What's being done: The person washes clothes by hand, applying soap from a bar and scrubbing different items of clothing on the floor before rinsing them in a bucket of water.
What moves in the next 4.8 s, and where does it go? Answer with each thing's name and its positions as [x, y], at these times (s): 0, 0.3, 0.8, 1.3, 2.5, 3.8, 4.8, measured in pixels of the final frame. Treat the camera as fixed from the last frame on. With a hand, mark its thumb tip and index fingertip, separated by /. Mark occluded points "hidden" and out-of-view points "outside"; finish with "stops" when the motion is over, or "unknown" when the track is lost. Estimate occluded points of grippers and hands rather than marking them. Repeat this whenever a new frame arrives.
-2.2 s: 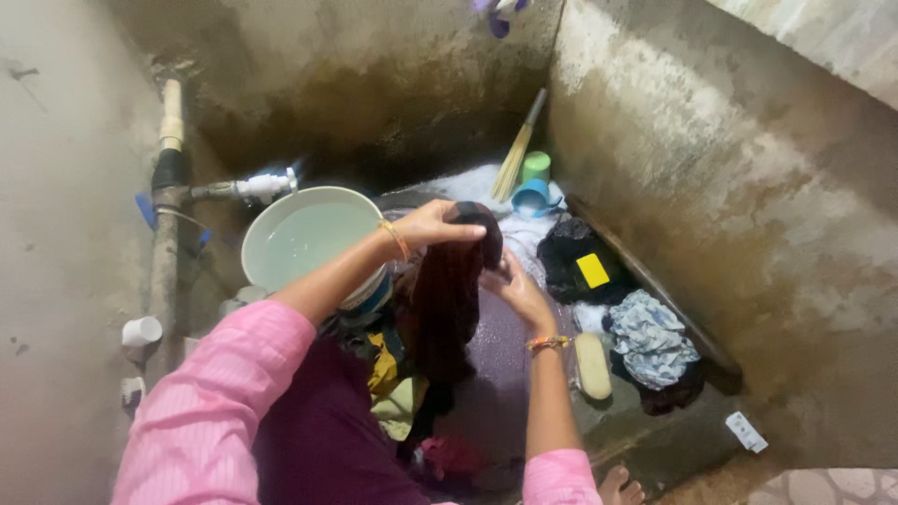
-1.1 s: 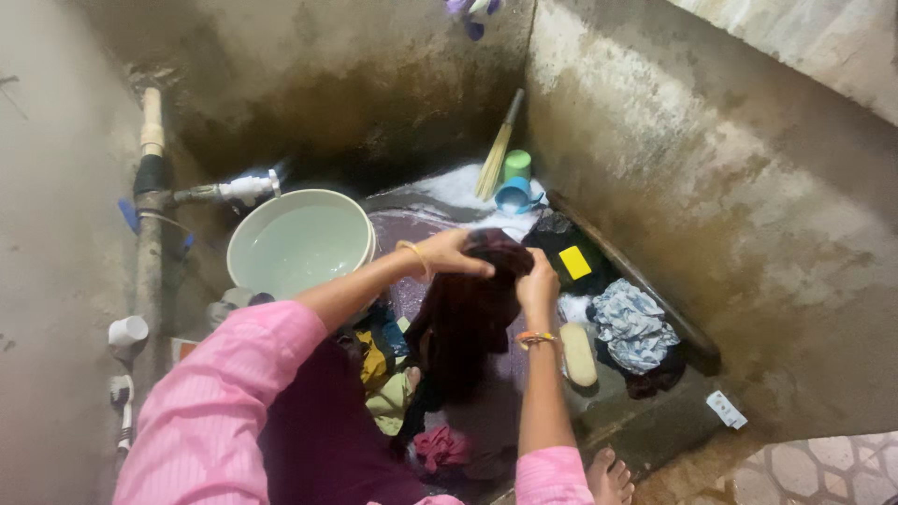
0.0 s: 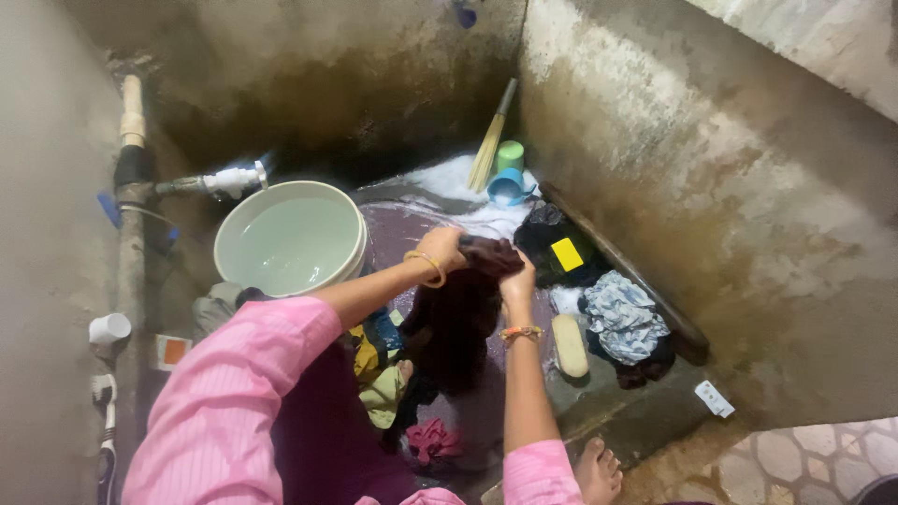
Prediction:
dark brown garment: [459, 309] [454, 299] [459, 304] [459, 304] [457, 299] [485, 291] [451, 303]
left hand: [460, 256]/[461, 246] [464, 228]/[468, 224] [455, 255]/[453, 244] [468, 252]/[466, 241] [488, 241]/[496, 238] [510, 239]/[512, 238] [467, 227]/[475, 229]
right hand: [502, 244]/[495, 247] [490, 253]/[501, 245] [504, 255]/[509, 235] [503, 251]/[496, 243] [498, 242]/[495, 244] [530, 239]/[527, 239] [505, 239]/[496, 236]

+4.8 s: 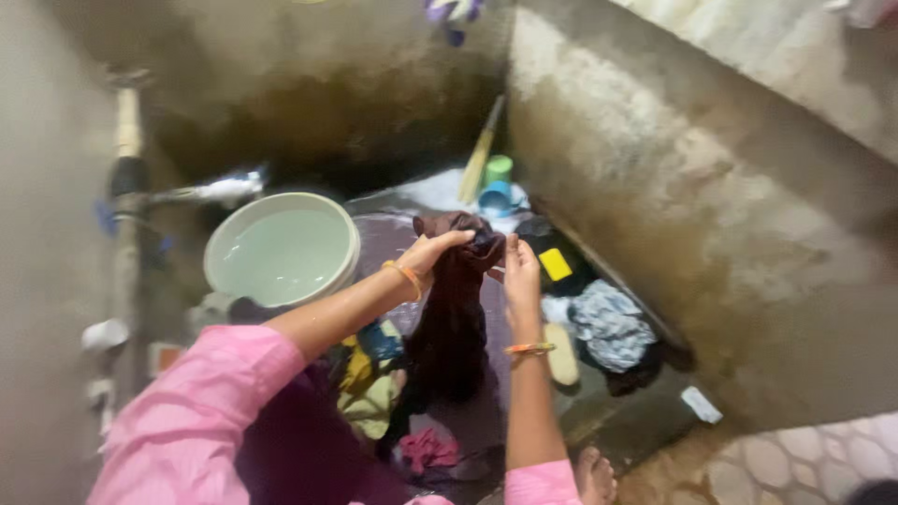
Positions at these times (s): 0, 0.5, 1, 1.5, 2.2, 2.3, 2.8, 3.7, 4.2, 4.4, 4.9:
dark brown garment: [452, 309] [436, 310] [441, 302] [435, 307] [486, 257] [495, 242] [508, 266] [599, 265] [501, 173] [529, 153] [455, 262]
left hand: [468, 235]/[474, 238] [437, 249]/[444, 244] [427, 244]/[447, 238] [442, 237]/[458, 227] [404, 211]/[411, 214] [414, 177]/[432, 186] [485, 183]/[458, 213] [424, 231]/[434, 220] [402, 96]/[404, 97] [464, 210]/[459, 204] [510, 326]/[503, 315]
right hand: [502, 247]/[493, 245] [466, 228]/[458, 229] [459, 243]/[461, 242] [477, 246]/[480, 235] [714, 89]/[742, 66] [705, 109]/[740, 84] [539, 212]/[553, 208] [707, 197]/[704, 199] [629, 118]/[625, 118] [603, 158]/[609, 140] [546, 362]/[566, 329]

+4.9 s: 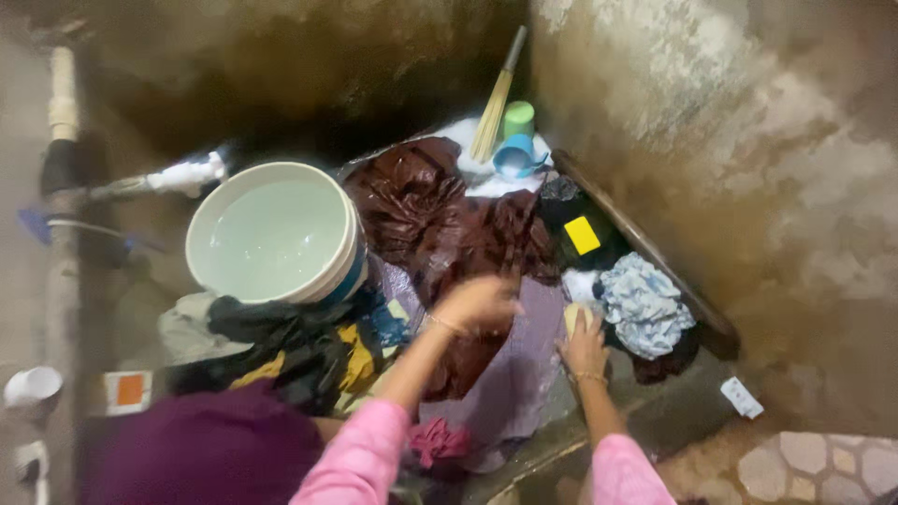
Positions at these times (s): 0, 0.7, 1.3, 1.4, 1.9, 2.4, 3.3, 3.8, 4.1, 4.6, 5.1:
dark brown garment: [449, 238] [449, 238] [437, 211] [436, 204] [440, 201] [445, 196] [449, 210] [444, 207] [449, 207] [447, 238] [450, 236]
yellow soap bar: [581, 234] [581, 234] [565, 210] [568, 211] [535, 254] [484, 249] [479, 267] [499, 229] [479, 282] [490, 278] [503, 274]
cream oval scrub brush: [581, 327] [602, 324] stops
left hand: [516, 313]/[509, 297] [411, 234]/[424, 248] [494, 258]/[483, 243] [496, 231]/[485, 230] [486, 367]/[479, 340] [487, 313]/[480, 306] [484, 382]/[493, 357] [486, 380]/[494, 355] [483, 384]/[493, 364] [475, 301]/[483, 308] [481, 380]/[490, 356]
right hand: [558, 340]/[582, 305] [501, 270]/[488, 272] [562, 234]/[569, 211] [561, 230]/[568, 205] [519, 276]/[524, 260] [471, 260]/[474, 247] [479, 278]/[482, 261] [484, 251]/[495, 235] [482, 297]/[462, 293] [506, 345]/[511, 329] [487, 296]/[493, 280]

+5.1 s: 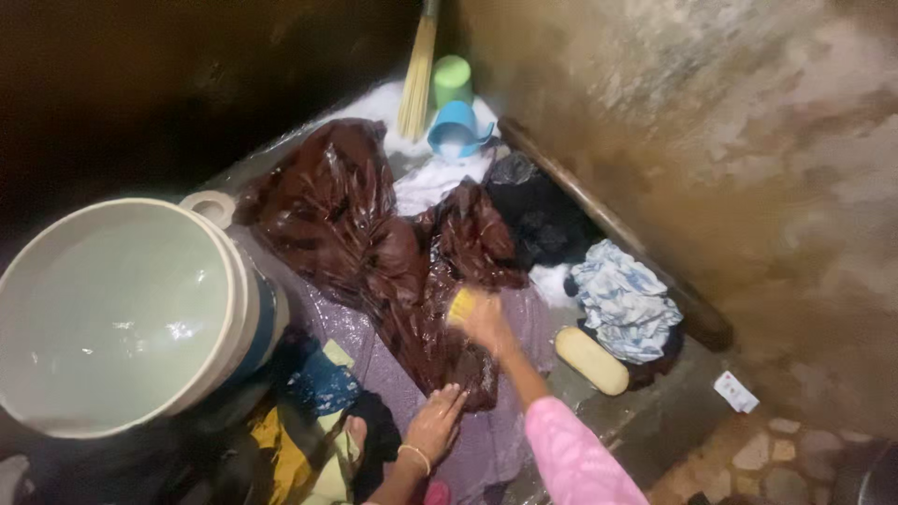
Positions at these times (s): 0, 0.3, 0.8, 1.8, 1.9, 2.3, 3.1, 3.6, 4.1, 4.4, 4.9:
dark brown garment: [393, 260] [390, 257] [394, 257] [398, 263] [397, 283] [391, 296] [387, 294] [395, 299] [404, 298] [378, 281] [401, 313]
yellow soap bar: [463, 306] [453, 310] [479, 288] [501, 322] [459, 359] [453, 356] [463, 347] [479, 317] [530, 269] [505, 372] [414, 331]
left hand: [453, 422]/[460, 394] [449, 427]/[458, 397] [459, 422]/[465, 396] [497, 404]/[490, 387] [484, 440]/[479, 409] [479, 450]/[466, 431] [473, 449]/[458, 433] [483, 450]/[470, 432] [486, 455]/[474, 433] [472, 352]/[460, 330] [495, 430]/[484, 419]
right hand: [447, 327]/[452, 305] [448, 308]/[448, 297] [479, 301]/[481, 290] [490, 330]/[492, 317] [461, 382]/[452, 369] [448, 373]/[442, 351] [472, 320]/[473, 315] [472, 328]/[467, 310] [513, 271]/[528, 251] [497, 375]/[505, 344] [409, 350]/[402, 329]

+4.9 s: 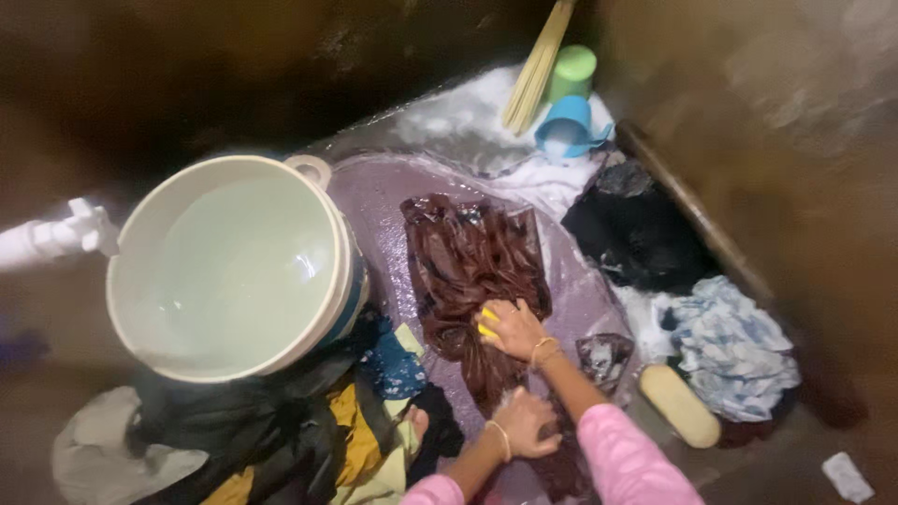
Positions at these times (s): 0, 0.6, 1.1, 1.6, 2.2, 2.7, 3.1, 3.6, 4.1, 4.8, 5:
dark brown garment: [480, 302] [508, 301] [516, 301] [522, 306] [523, 352] [524, 355] [521, 352] [517, 360] [507, 394] [527, 396] [523, 385]
yellow soap bar: [490, 323] [483, 321] [487, 354] [517, 319] [562, 260] [558, 233] [548, 226] [645, 215] stops
left hand: [556, 446]/[545, 430] [562, 482]/[561, 469] [550, 466]/[551, 461] [476, 289]/[450, 281] [526, 424]/[503, 416] [535, 423]/[516, 419] [531, 419]/[516, 419] [525, 399]/[509, 396] [508, 288]/[500, 279] [534, 364]/[524, 335] [524, 388]/[519, 364]
right hand: [482, 342]/[478, 318] [480, 330]/[490, 326] [487, 378]/[485, 368] [509, 337]/[515, 310] [551, 267]/[551, 264] [537, 240]/[552, 236] [525, 234]/[528, 220] [526, 281]/[537, 256] [509, 296]/[511, 302] [535, 378]/[561, 335] [535, 397]/[537, 375]

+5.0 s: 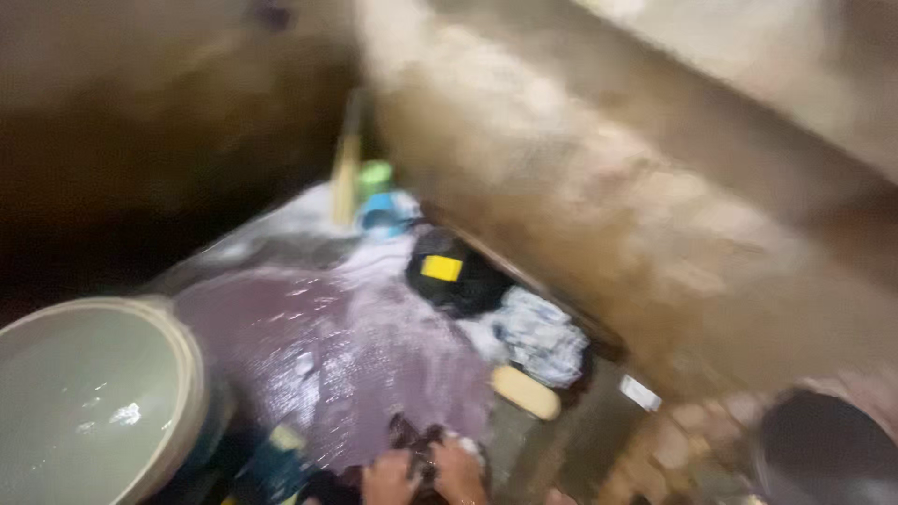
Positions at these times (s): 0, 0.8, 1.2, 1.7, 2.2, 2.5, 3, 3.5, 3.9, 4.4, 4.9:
dark brown garment: [421, 463] [419, 466] [420, 463] [429, 470] [423, 473] [385, 424] [371, 416] [371, 407] [373, 408] [393, 443] [390, 408]
left hand: [421, 465]/[411, 444] [430, 468]/[399, 448] [433, 471]/[403, 442] [425, 475]/[397, 448] [412, 427]/[395, 413] [346, 369]/[279, 373] [437, 470]/[413, 440] [431, 475]/[412, 449] [426, 471]/[410, 442] [390, 424]/[358, 399] [324, 334]/[311, 320]
right hand: [435, 469]/[431, 448] [430, 487]/[430, 447] [427, 484]/[425, 439] [474, 397]/[436, 360] [462, 369]/[433, 341] [457, 348]/[429, 325] [435, 359]/[419, 326] [434, 293]/[408, 287] [463, 293]/[500, 248] [439, 468]/[471, 424] [420, 364]/[422, 362]

